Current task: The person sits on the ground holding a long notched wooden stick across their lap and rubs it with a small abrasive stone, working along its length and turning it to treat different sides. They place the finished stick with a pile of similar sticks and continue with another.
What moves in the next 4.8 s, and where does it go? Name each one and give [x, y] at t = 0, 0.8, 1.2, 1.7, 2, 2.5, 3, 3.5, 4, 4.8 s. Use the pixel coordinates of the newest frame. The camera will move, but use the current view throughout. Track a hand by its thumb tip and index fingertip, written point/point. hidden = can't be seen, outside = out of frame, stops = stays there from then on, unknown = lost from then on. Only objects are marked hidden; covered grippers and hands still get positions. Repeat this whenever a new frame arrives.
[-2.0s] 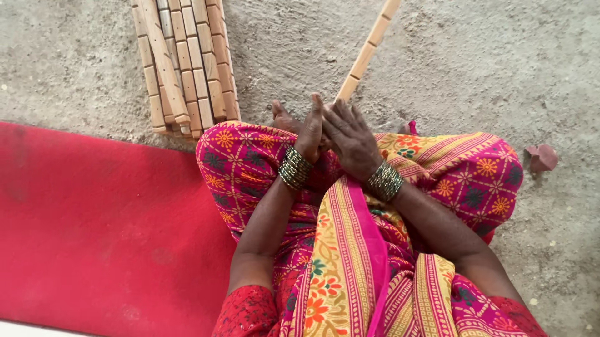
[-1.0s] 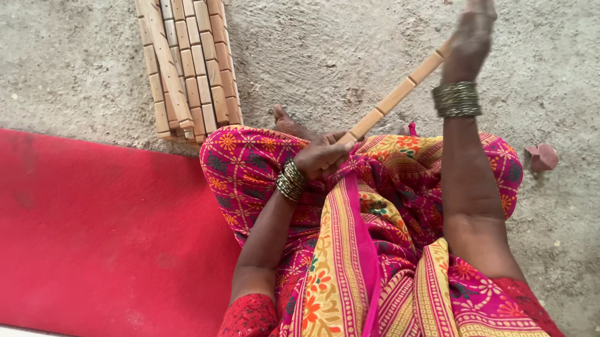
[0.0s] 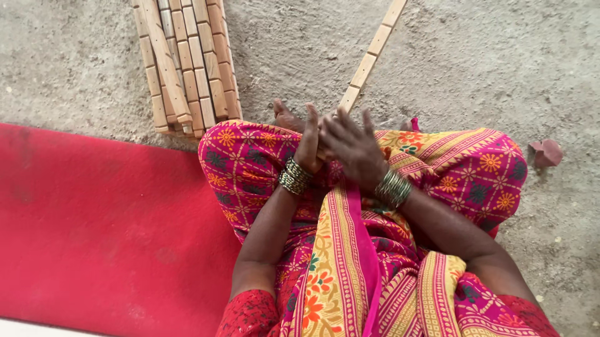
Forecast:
long notched wooden stick: [361, 75] [388, 86] [401, 99] [369, 70] [319, 66] [366, 55] [379, 71] [379, 80] [403, 107] [384, 97]
small reddish abrasive piece: hidden hidden [466, 25] [384, 93] [319, 147] [347, 81] [360, 74] [374, 66] [485, 13] [387, 96]
left hand: [310, 103]/[345, 114] [347, 131]/[358, 129] [346, 137]/[358, 142] [345, 120]/[348, 123] [308, 104]/[329, 103] [337, 112]/[351, 112] [350, 127]/[358, 128] [350, 129]/[359, 126] [348, 144]/[365, 159] [349, 140]/[355, 140]
right hand: [335, 146]/[327, 131] [417, 37]/[419, 26] [497, 33]/[481, 22] [385, 68]/[376, 60] [322, 150]/[321, 127] [342, 90]/[352, 63] [385, 61]/[404, 35] [402, 45]/[399, 33] [500, 19]/[478, 10] [438, 19]/[429, 5]

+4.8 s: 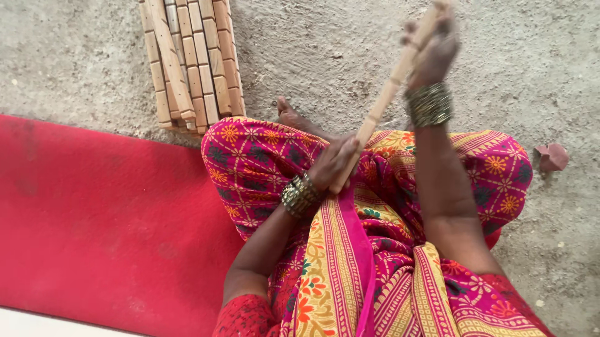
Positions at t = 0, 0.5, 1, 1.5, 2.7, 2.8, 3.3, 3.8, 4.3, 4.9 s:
long notched wooden stick: [388, 97] [315, 67] [319, 57] [382, 70] [374, 90] [349, 91] [337, 68] [366, 76] [395, 116] [404, 127]
small reddish abrasive piece: [391, 96] [329, 146] [339, 139] hidden [480, 60] [453, 71] hidden hidden hidden [491, 19]
left hand: [352, 139]/[359, 140] [314, 88]/[323, 88] [320, 83]/[324, 86] [365, 125]/[361, 118] [268, 115]/[296, 101] [294, 104]/[314, 99] [337, 95]/[341, 96] [359, 112]/[356, 104] [382, 144]/[379, 120] [372, 144]/[394, 144]
right hand: [445, 19]/[437, 5] [331, 147]/[330, 121] [344, 137]/[341, 114] [386, 70]/[402, 48] [484, 53]/[481, 49] [458, 69]/[456, 62] [352, 142]/[350, 121] [378, 116]/[368, 98] [433, 35]/[436, 23] [496, 24]/[488, 14]

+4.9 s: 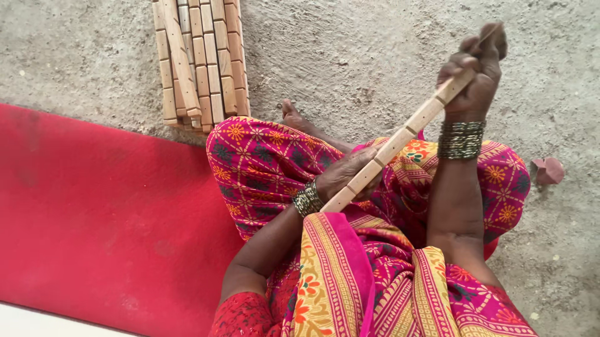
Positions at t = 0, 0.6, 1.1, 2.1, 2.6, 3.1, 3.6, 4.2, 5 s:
long notched wooden stick: [405, 136] [398, 110] [405, 109] [370, 74] [383, 69] [395, 99] [353, 69] [365, 63] [310, 40]
small reddish abrasive piece: [492, 36] [412, 70] hidden hidden hidden hidden [352, 108] hidden hidden
left hand: [373, 151]/[394, 152] [375, 150]/[371, 132] [375, 143]/[383, 134] [360, 99]/[364, 97] [370, 108]/[375, 108] [378, 112]/[383, 103] [343, 75]/[353, 81] [363, 81]/[359, 68] [338, 70]/[317, 56]
right hand: [497, 40]/[489, 30] [444, 70]/[419, 63] [458, 54]/[462, 40] [363, 117]/[384, 89] [385, 85]/[397, 68] [411, 61]/[428, 46] [353, 107]/[353, 83] [369, 98]/[369, 78] [363, 124]/[363, 106]

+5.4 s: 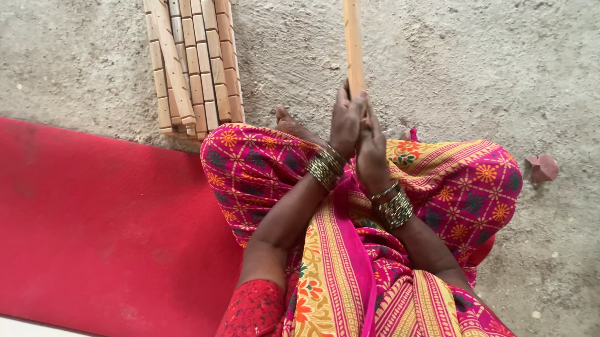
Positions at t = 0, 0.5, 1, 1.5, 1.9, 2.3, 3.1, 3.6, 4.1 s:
long notched wooden stick: [354, 66] [383, 85] [387, 85] [349, 99] [382, 137] [410, 83] [323, 72] [387, 98] [356, 85]
small reddish abrasive piece: hidden hidden hidden hidden [410, 36] [502, 19] [361, 119] hidden hidden
left hand: [359, 91]/[354, 75] [377, 114]/[367, 92] [374, 129]/[368, 99] [350, 84]/[345, 59] [388, 128]/[386, 94] [355, 130]/[354, 111] [333, 86]/[315, 68] [374, 129]/[371, 103] [347, 81]/[343, 55]
right hand: [365, 122]/[363, 102] [394, 86]/[397, 64] [397, 93]/[402, 73] [352, 135]/[363, 105] [421, 47]/[424, 33] [484, 18]/[507, 10] [367, 120]/[361, 110] [409, 80]/[398, 73] [349, 145]/[363, 114]

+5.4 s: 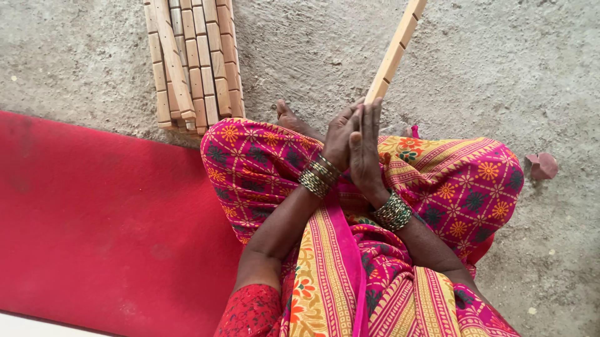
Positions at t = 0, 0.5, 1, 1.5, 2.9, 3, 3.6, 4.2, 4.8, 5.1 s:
long notched wooden stick: [382, 82] [410, 128] [400, 126] [349, 83] [302, 78] [309, 77] [390, 122] [353, 95] [372, 90] [365, 90]
small reddish abrasive piece: hidden [467, 54] [460, 51] [349, 141] hidden hidden hidden hidden hidden hidden
left hand: [360, 112]/[367, 98] [382, 175]/[384, 155] [373, 161]/[378, 146] [341, 100]/[347, 95] [306, 86]/[310, 80] [308, 85]/[317, 84] [383, 138]/[379, 116] [349, 108]/[346, 93] [364, 106]/[357, 85] [363, 113]/[354, 89]
right hand: [357, 131]/[370, 101] [456, 55]/[469, 45] [466, 53]/[455, 43] [349, 148]/[358, 118] [378, 123]/[373, 108] [356, 143]/[349, 125] [438, 70]/[443, 47] [360, 129]/[366, 105] [372, 126]/[369, 107] [374, 117]/[378, 95]

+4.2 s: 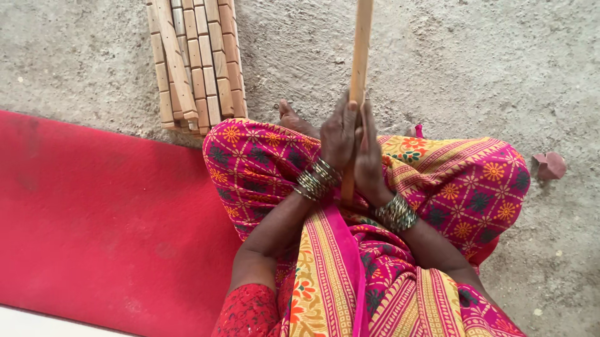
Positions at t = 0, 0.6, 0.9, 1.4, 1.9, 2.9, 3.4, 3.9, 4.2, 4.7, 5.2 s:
long notched wooden stick: [356, 94] [375, 89] [369, 88] [349, 76] [400, 122] [388, 88] [422, 116] [412, 85] [387, 68] [320, 68] [278, 55]
small reddish abrasive piece: hidden hidden hidden hidden hidden [379, 87] hidden hidden hidden [342, 123] [375, 102]
left hand: [353, 106]/[349, 91] [367, 105]/[361, 84] [367, 111]/[357, 88] [349, 92]/[342, 69] [387, 144]/[389, 120] [369, 125]/[372, 145] [362, 157]/[374, 183] [369, 135]/[360, 143] [340, 120]/[357, 144] [330, 93]/[337, 97] [288, 62]/[299, 67]
right hand: [363, 128]/[369, 103] [376, 125]/[372, 105] [378, 116]/[382, 94] [360, 126]/[361, 105] [441, 62]/[437, 54] [401, 83]/[377, 90] [487, 63]/[456, 62] [403, 83]/[389, 92] [365, 100]/[358, 103] [328, 124]/[323, 123] [372, 109]/[364, 111]

